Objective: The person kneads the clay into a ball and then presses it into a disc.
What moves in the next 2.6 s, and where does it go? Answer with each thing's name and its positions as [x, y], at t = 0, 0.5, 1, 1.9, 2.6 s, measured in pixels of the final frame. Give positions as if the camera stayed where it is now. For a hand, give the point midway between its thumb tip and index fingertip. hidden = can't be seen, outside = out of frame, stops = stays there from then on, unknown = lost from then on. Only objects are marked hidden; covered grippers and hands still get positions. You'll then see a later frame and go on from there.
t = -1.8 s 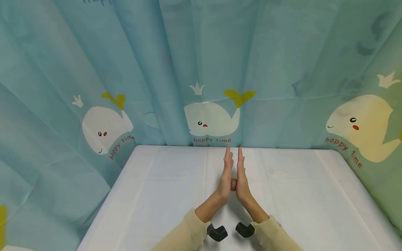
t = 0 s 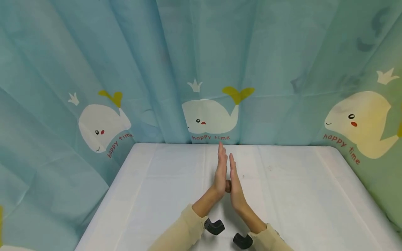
brown clay ball: [228, 186] [232, 185] [232, 183] [231, 181] [240, 180]
left hand: [222, 149] [227, 152] [225, 150] [226, 148] [230, 151]
right hand: [234, 160] [240, 155] [238, 153] [238, 151] [245, 148]

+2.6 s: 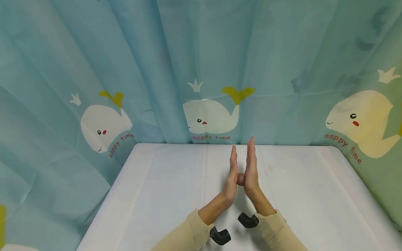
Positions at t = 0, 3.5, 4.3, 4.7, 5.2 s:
brown clay ball: [241, 179] [232, 177] [231, 178] [227, 181] [231, 185]

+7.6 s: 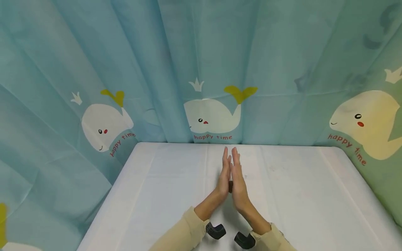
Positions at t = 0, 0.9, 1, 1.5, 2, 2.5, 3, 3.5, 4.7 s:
right hand: [237, 156] [240, 153] [235, 156] [239, 157] [238, 156] [237, 154] [240, 149] [244, 148] [245, 149]

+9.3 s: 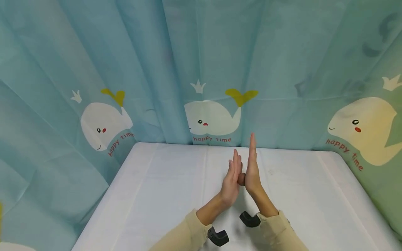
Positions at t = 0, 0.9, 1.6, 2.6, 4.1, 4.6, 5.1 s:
brown clay ball: [242, 179] [232, 181] [237, 181] [237, 182] hidden hidden hidden
left hand: [233, 154] [226, 148] [232, 151] [230, 151] [224, 157] [223, 160] [218, 159]
right hand: [249, 146] [241, 154] [245, 149] [242, 153] [270, 148] [268, 156] [268, 158]

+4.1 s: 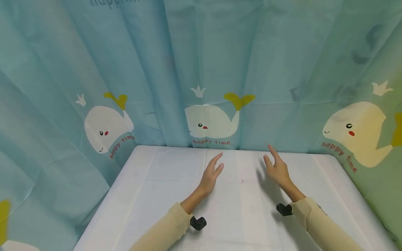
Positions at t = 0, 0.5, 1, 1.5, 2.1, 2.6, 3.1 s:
left hand: [223, 159] [222, 162] [217, 161] [213, 158] [212, 158] [209, 157] [205, 156]
right hand: [267, 150] [265, 158] [266, 160] [260, 161] stops

